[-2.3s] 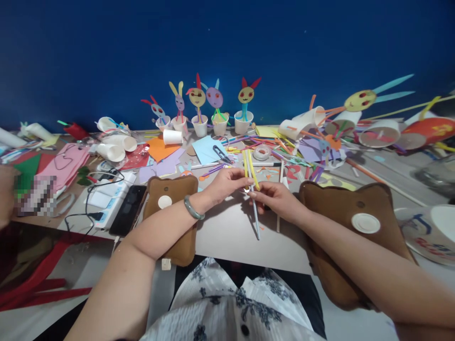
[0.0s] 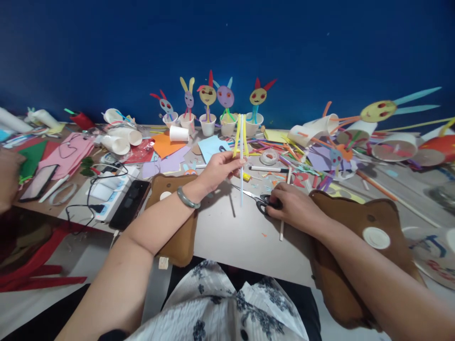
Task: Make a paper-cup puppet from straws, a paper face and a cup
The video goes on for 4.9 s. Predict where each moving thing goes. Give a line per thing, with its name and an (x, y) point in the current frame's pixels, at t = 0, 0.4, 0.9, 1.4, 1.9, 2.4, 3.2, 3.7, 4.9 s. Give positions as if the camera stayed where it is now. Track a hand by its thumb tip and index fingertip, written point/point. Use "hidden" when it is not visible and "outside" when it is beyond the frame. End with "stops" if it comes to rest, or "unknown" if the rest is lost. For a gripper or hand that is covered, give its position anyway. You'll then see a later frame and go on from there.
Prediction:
yellow and pale blue straw bundle: (241, 147) (241, 142) (242, 144) (256, 159) (257, 160) (259, 159) (238, 139) (255, 151) (265, 208)
black-handled scissors: (262, 201) (265, 199) (279, 195) (274, 199) (274, 199) (274, 201) (276, 193) (270, 190) (280, 181)
left hand: (254, 160)/(243, 165) (251, 159)/(242, 160) (249, 162)/(243, 163) (262, 178)/(255, 178) (262, 181)/(254, 182) (262, 180)/(254, 181) (249, 160)/(243, 163) (260, 174)/(252, 176) (273, 189)/(260, 191)
right hand: (270, 205)/(274, 206) (272, 203)/(276, 204) (279, 206)/(291, 199) (273, 210)/(289, 204) (272, 209)/(287, 205) (270, 209)/(291, 212) (274, 198)/(289, 203) (273, 192)/(278, 188) (262, 198)/(269, 200)

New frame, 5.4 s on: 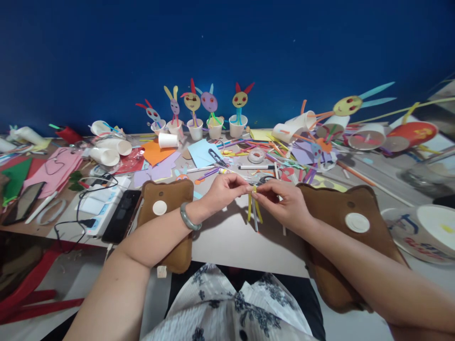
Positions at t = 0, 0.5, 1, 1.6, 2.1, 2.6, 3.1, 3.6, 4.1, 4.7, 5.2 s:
left hand: (259, 187)/(248, 190) (259, 182)/(246, 187) (259, 185)/(248, 188) (258, 187)/(249, 188) (258, 186)/(250, 188) (258, 183)/(250, 189) (261, 188)/(249, 190) (260, 186)/(249, 188) (260, 190)/(257, 188) (259, 190)/(250, 191) (237, 159)/(235, 153)
right hand: (253, 192)/(255, 196) (258, 190)/(258, 188) (257, 191)/(255, 190) (254, 190)/(255, 191) (254, 189)/(257, 191) (250, 192)/(257, 199) (248, 196)/(253, 199) (248, 197)/(253, 200) (246, 201)/(252, 204) (243, 209)/(251, 212) (242, 202)/(245, 195)

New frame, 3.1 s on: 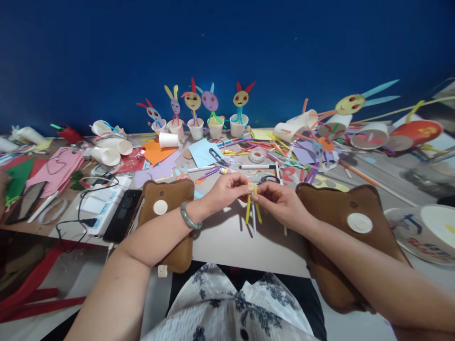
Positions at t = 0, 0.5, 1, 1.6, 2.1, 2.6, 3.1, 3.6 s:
white paper cup: (168, 140) (168, 140) (168, 140) (168, 140) (168, 140) (195, 144) (233, 149) (257, 187)
left hand: (263, 188)/(250, 190) (261, 186)/(250, 188) (261, 190)/(258, 188) (260, 190)/(251, 191) (238, 159)/(236, 153) unknown
right hand: (249, 196)/(254, 198) (249, 196)/(254, 200) (247, 200)/(253, 204) (244, 209)/(252, 212) (243, 202)/(246, 194) (244, 201)/(243, 192) (248, 193)/(252, 171) (247, 201)/(245, 184)

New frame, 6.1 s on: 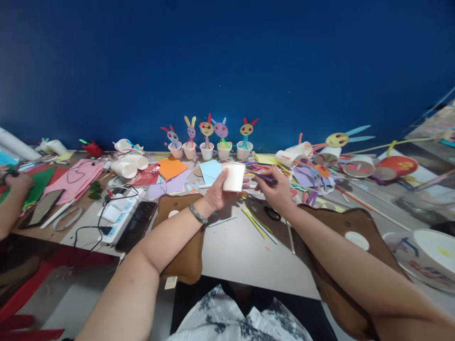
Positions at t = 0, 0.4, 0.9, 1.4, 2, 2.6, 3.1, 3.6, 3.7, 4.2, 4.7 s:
white paper cup: (233, 177) (240, 183) (243, 186) (225, 170) (230, 173) (231, 173) (230, 174) (230, 174) (229, 174) (230, 174) (232, 171)
small dark thread snips: (262, 176) (255, 193) (255, 188) (253, 187) (243, 192) (244, 194) (243, 193) (245, 194) (242, 193) (244, 193) (247, 188)
left hand: (229, 166)/(243, 171) (238, 172)/(244, 176) (242, 175)/(248, 176) (215, 160)/(235, 166) (219, 161)/(239, 167) (222, 161)/(240, 170) (226, 164)/(240, 174) (229, 166)/(238, 174) (230, 167)/(239, 175) (231, 167)/(237, 174) (237, 168)/(240, 171)
right hand: (255, 177)/(261, 178) (249, 193)/(246, 188) (250, 190)/(255, 182) (250, 192)/(248, 179) (244, 198)/(242, 200) (244, 197)/(242, 200) (242, 195)/(249, 204) (240, 197)/(247, 203) (242, 193)/(245, 202) (242, 194)/(249, 202) (245, 194)/(248, 197)

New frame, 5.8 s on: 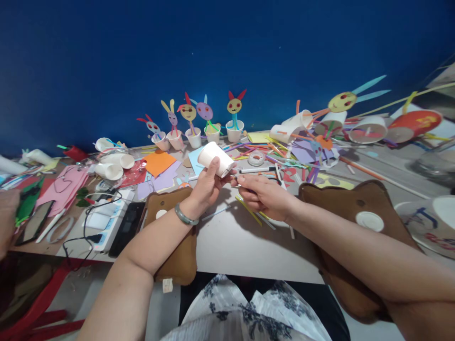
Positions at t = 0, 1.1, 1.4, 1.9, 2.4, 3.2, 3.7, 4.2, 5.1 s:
white paper cup: (216, 159) (216, 159) (216, 160) (210, 158) (219, 160) (231, 171) (235, 173) (238, 172) (240, 175)
small dark thread snips: (235, 177) (241, 181) (239, 178) (240, 176) (253, 159) (264, 169) stops
left hand: (220, 154)/(227, 159) (219, 153)/(226, 159) (219, 154)/(227, 158) (201, 149)/(222, 157) (213, 151)/(230, 162) (247, 182)/(230, 155) (248, 185)/(229, 158) (249, 187)/(233, 160) (248, 196)/(236, 159)
right hand: (234, 177)/(234, 185) (238, 176)/(232, 186) (236, 184)/(237, 185) (239, 184)/(237, 176) (250, 165)/(248, 166) (237, 188)/(243, 161) (234, 189)/(241, 162) (234, 189)/(243, 163) (238, 193)/(244, 164)

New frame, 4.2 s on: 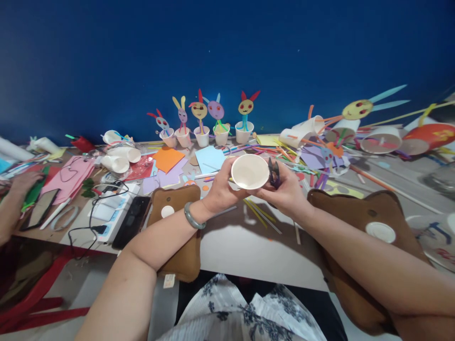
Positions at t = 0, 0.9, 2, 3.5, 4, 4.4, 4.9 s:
white paper cup: (250, 173) (252, 176) (251, 181) (248, 173) (233, 167) (234, 167) (237, 170)
small dark thread snips: (274, 174) (275, 174) (274, 179) (271, 175) (255, 171) (253, 175) (265, 177)
left hand: (261, 188)/(245, 160) (260, 197)/(249, 160) (261, 204)/(249, 163) (256, 192)/(245, 158) (237, 161)/(232, 154) (239, 168)/(233, 158) (252, 175)/(243, 158)
right hand: (245, 190)/(255, 165) (248, 194)/(255, 165) (247, 198)/(251, 166) (244, 191)/(253, 171) (257, 178)/(249, 179) (247, 180)/(250, 183) (243, 187)/(261, 178)

